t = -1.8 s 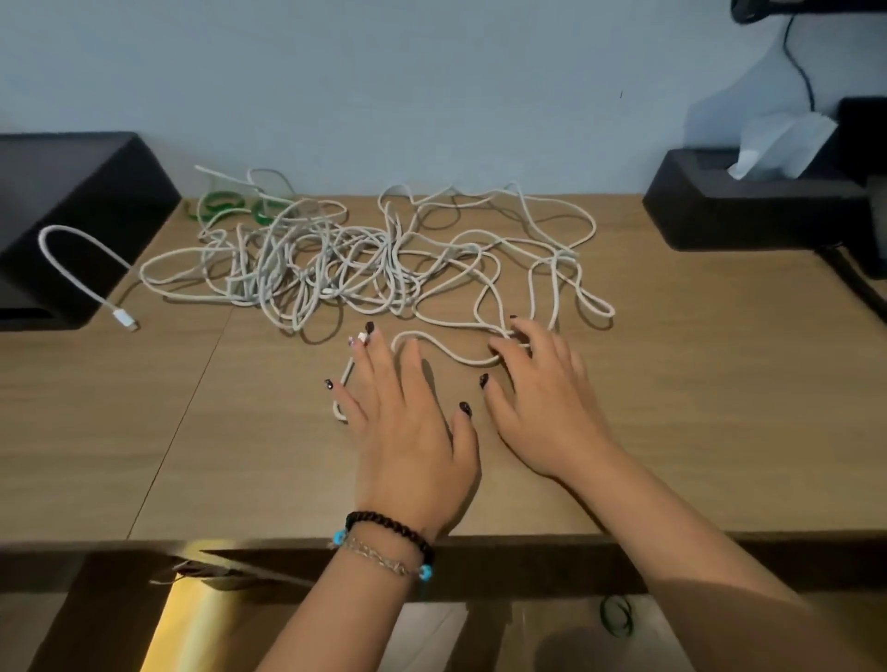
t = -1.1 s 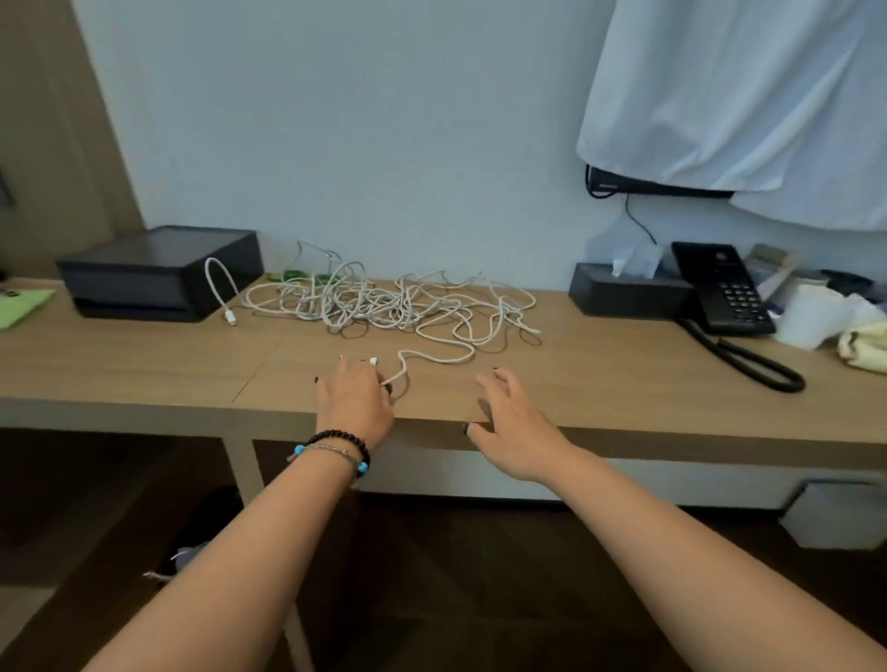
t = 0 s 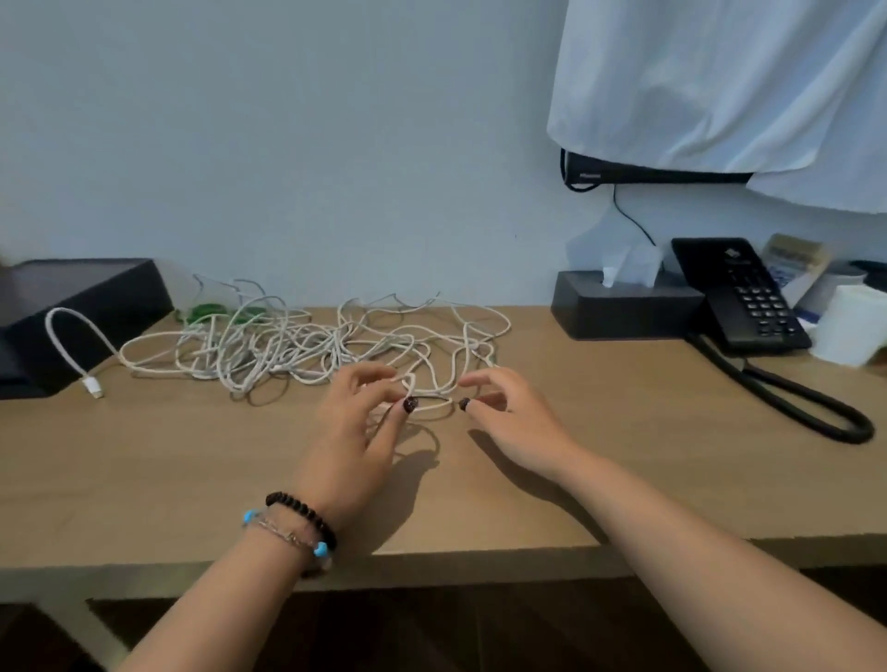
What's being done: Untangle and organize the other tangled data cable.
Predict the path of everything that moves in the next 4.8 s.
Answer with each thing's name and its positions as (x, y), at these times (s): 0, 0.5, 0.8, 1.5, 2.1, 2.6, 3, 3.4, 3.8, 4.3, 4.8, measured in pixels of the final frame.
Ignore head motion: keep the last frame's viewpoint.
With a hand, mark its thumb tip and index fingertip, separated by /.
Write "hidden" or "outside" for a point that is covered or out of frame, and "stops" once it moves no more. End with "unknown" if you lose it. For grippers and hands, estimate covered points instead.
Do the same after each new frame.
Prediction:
white data cable: (423, 358) (417, 351) (419, 393) (407, 376) (488, 340) (494, 340) (482, 336) (466, 336) (459, 337) (480, 350) (486, 353)
left hand: (405, 404)/(413, 406) (353, 359)/(382, 353) (378, 429)/(441, 450) (418, 397)/(432, 388) (491, 373)/(493, 357) (491, 377)/(497, 332) (482, 356)/(476, 334) (416, 289)/(426, 295) (364, 291)/(376, 287) (429, 339)/(454, 307) (504, 377)/(502, 382)
right hand: (466, 401)/(453, 384) (443, 366)/(424, 383) (473, 436)/(444, 405) (382, 434)/(387, 385) (529, 302)/(522, 299) (538, 304)/(525, 306) (506, 314)/(519, 343) (509, 345)/(524, 319) (501, 354)/(532, 372) (522, 326)/(502, 337) (556, 287)/(534, 330)

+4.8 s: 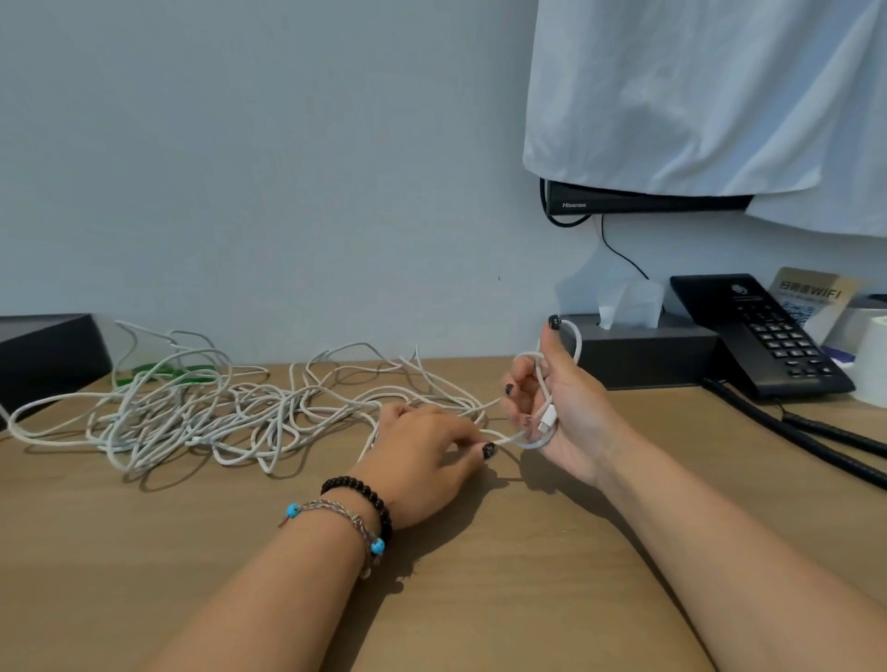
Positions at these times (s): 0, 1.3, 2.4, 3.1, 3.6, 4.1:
white data cable: (471, 412) (452, 402) (512, 415) (482, 432) (496, 437) (497, 417)
left hand: (488, 440)/(487, 448) (426, 373)/(376, 322) (467, 411)/(479, 412) (438, 383)/(444, 390) (444, 375)/(449, 383) (446, 377)/(450, 390)
right hand: (546, 323)/(522, 377) (486, 379)/(509, 422) (538, 332)/(540, 376) (488, 373)/(472, 399) (464, 393)/(489, 433) (563, 320)/(545, 358)

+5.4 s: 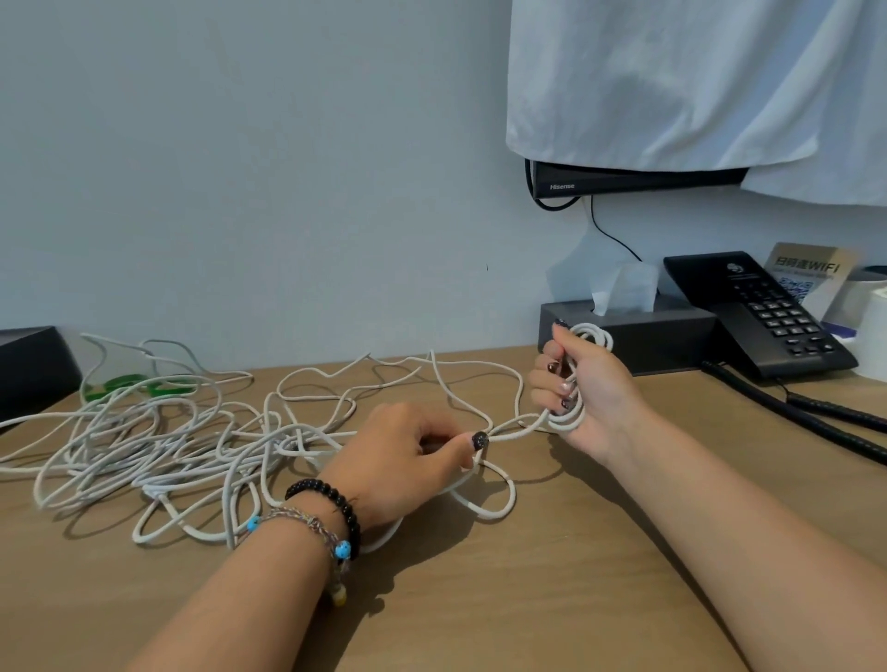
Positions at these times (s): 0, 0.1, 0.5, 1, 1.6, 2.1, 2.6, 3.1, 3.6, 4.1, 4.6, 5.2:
white data cable: (513, 423) (511, 429) (485, 442) (470, 455) (491, 426) (469, 439) (483, 388) (440, 401) (422, 432) (474, 419) (454, 432) (485, 404)
left hand: (476, 431)/(471, 462) (472, 437)/(466, 455) (461, 436)/(434, 437) (436, 382)/(430, 394) (431, 385)/(437, 402) (450, 387)/(458, 406) (380, 395)/(366, 428) (340, 329)/(355, 362) (356, 332)/(365, 365) (400, 370)/(405, 408) (415, 366)/(422, 408) (426, 390)/(421, 437)
right hand: (551, 329)/(554, 356) (527, 335)/(535, 363) (482, 405)/(465, 426) (462, 418)/(488, 453) (525, 330)/(519, 363) (451, 357)/(439, 378) (564, 301)/(550, 321) (431, 346)/(442, 366) (405, 387)/(419, 421) (465, 330)/(465, 362) (437, 355)/(416, 353) (511, 315)/(499, 325)

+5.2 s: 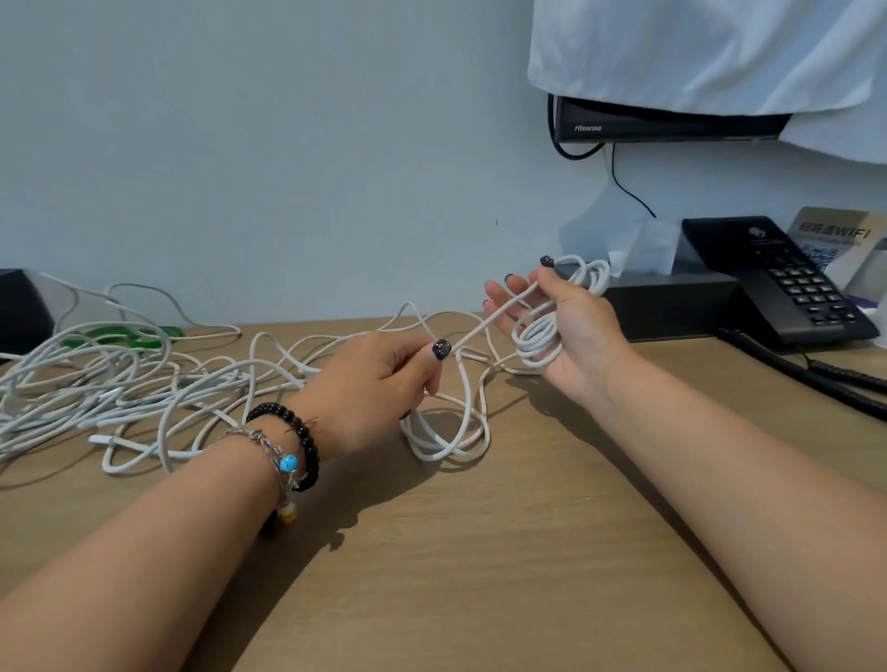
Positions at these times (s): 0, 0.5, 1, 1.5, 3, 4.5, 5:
white data cable: (499, 360) (476, 381) (455, 375) (490, 357) (512, 347) (533, 358) (504, 386)
left hand: (437, 342)/(430, 393) (453, 386)/(435, 411) (422, 313)/(420, 352) (401, 301)/(420, 347) (437, 363)/(426, 399) (430, 325)/(451, 352) (439, 332)/(464, 345)
right hand: (530, 266)/(516, 276) (453, 313)/(474, 334) (422, 385)/(428, 381) (489, 280)/(470, 309) (561, 233)/(561, 259) (571, 219)/(575, 243) (481, 279)/(454, 282)

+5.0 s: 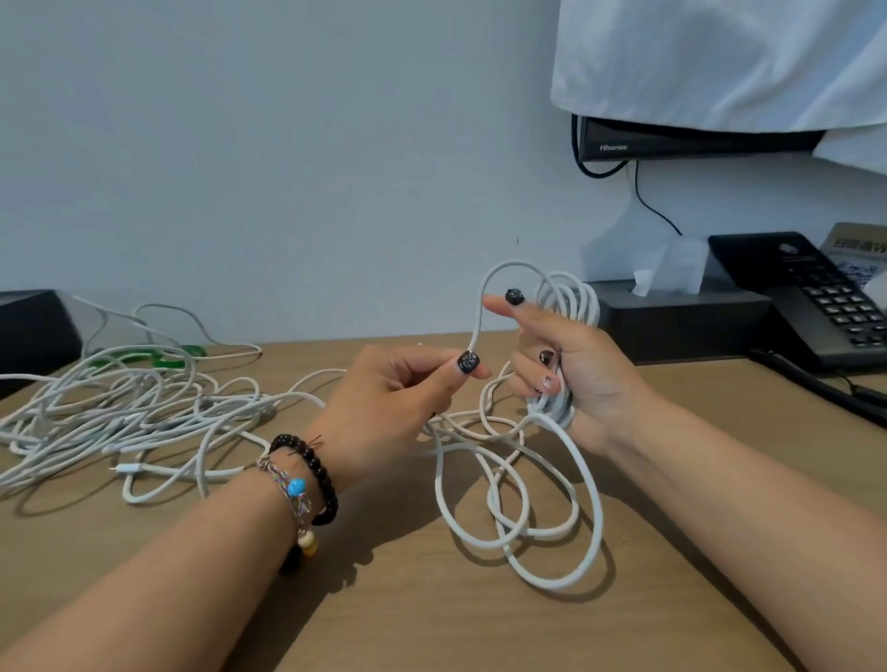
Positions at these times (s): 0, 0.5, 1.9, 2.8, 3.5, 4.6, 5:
white data cable: (534, 416) (521, 428) (523, 397) (469, 456) (494, 435) (547, 397) (534, 409)
left hand: (468, 361)/(492, 373) (492, 398)/(497, 429) (353, 403)/(327, 374) (409, 451)/(423, 440) (439, 431)/(434, 440) (471, 339)/(461, 392) (459, 325)/(458, 372)
right hand: (509, 305)/(480, 306) (478, 334)/(461, 356) (517, 369)/(544, 391) (455, 513)/(464, 432) (489, 460)/(504, 471) (521, 417)/(535, 412) (481, 383)/(478, 388)

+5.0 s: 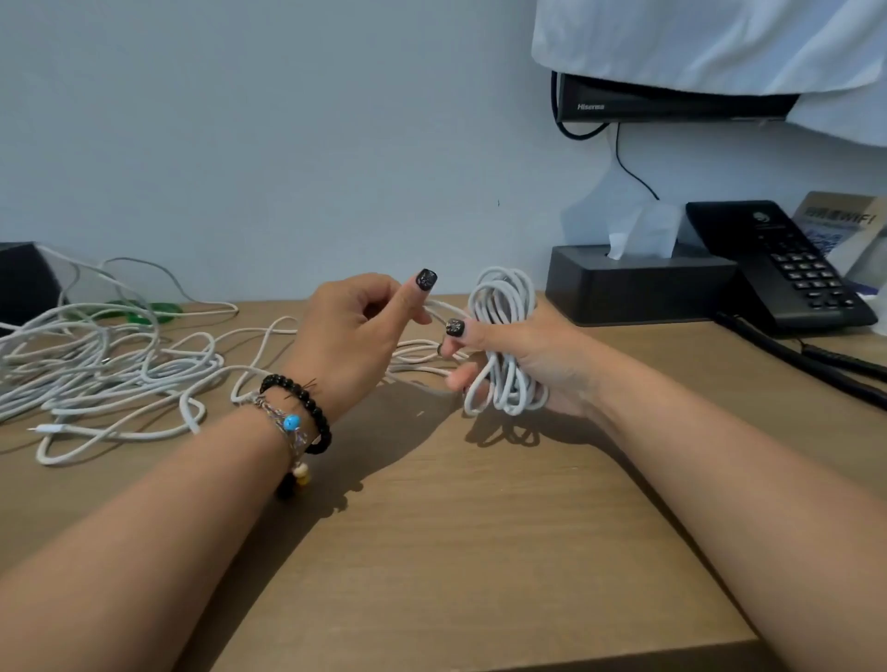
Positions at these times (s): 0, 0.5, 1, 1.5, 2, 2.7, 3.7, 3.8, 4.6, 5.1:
white data cable: (496, 353) (556, 321) (528, 341) (520, 345) (536, 327) (521, 327) (564, 327) (567, 328) (513, 344) (505, 333)
left hand: (426, 272)/(426, 319) (452, 313)/(453, 358) (476, 341)/(475, 384) (475, 371)/(473, 394) (381, 333)/(399, 327) (349, 336)/(341, 304) (458, 331)/(454, 351) (460, 336)/(458, 357) (442, 300)/(459, 307) (451, 296)/(482, 309)
right hand: (448, 329)/(445, 335) (543, 233)/(563, 266) (482, 296)/(470, 301) (494, 281)/(493, 300) (538, 252)/(548, 283) (507, 321)/(539, 344) (542, 290)/(554, 302) (541, 287)/(555, 303) (486, 278)/(490, 323) (556, 209)/(507, 277)

